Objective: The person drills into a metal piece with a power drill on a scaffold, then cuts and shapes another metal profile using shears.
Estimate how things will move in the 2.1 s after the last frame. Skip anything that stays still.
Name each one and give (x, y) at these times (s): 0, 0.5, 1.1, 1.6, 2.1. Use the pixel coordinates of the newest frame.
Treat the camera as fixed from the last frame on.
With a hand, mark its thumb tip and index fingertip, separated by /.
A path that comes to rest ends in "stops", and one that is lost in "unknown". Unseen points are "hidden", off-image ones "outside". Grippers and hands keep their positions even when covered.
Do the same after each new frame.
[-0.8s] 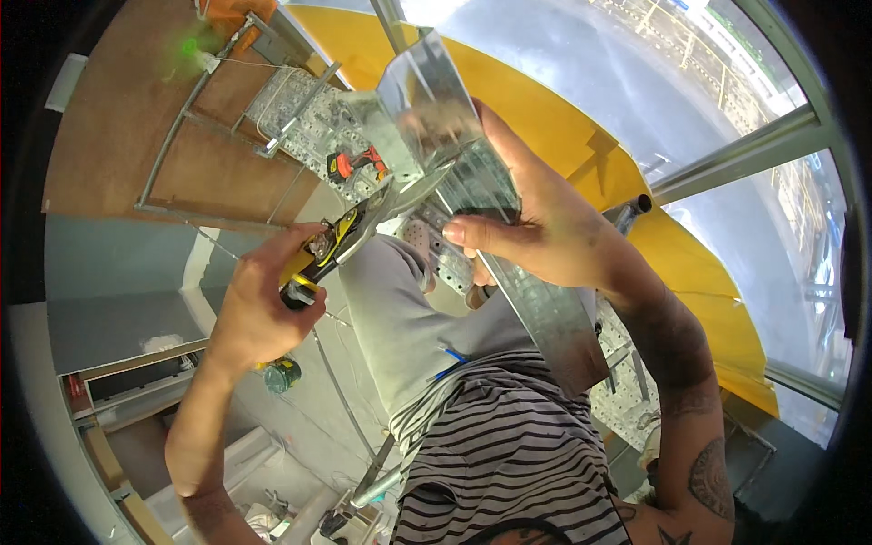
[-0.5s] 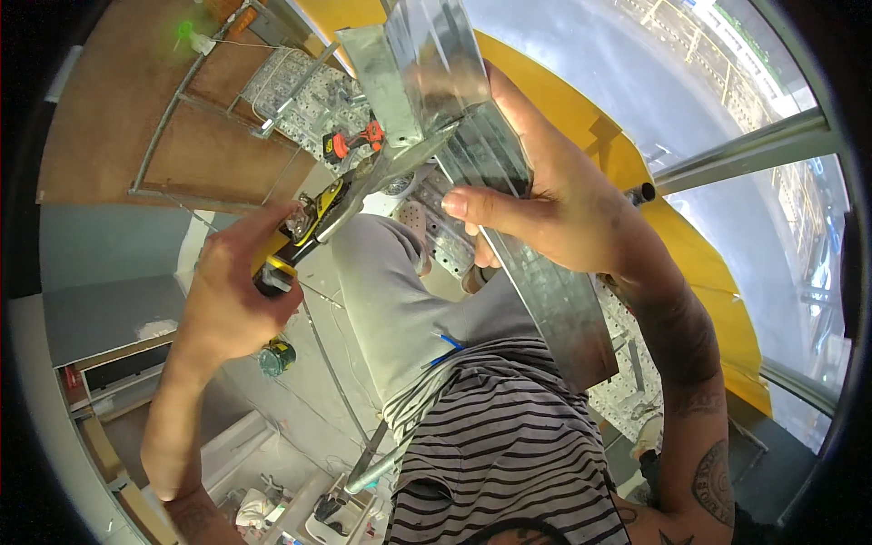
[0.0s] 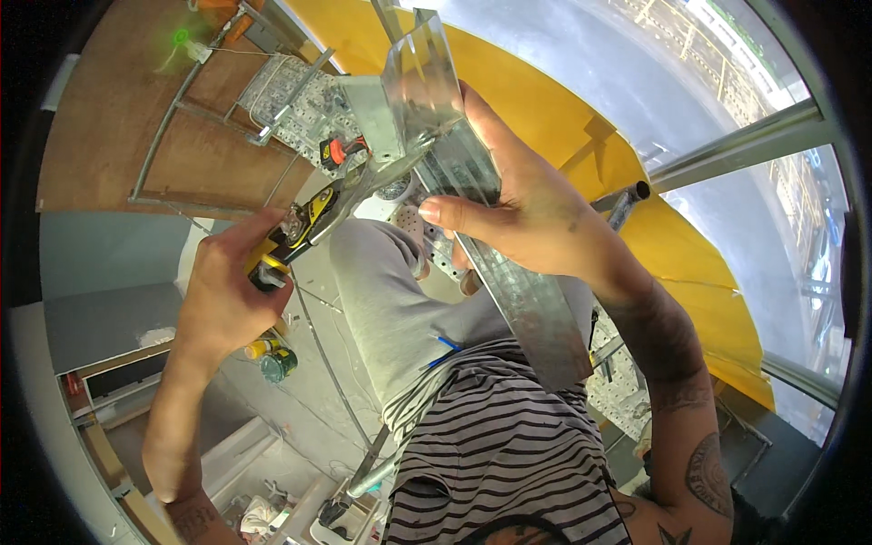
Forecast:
yellow and black tin snips: (334, 203) (347, 209) (356, 200) stops
galvanized metal profile: (480, 202) (472, 212) (471, 215) (472, 218) (461, 212)
left hand: (279, 275)/(280, 214) (301, 267)/(303, 203) (310, 262)/(309, 205) (310, 252)/(310, 207) (340, 259)/(327, 215)
right hand: (437, 209)/(450, 97) (426, 215)/(448, 101) (422, 211)/(445, 101) (420, 207)/(441, 98) (414, 198)/(408, 87)

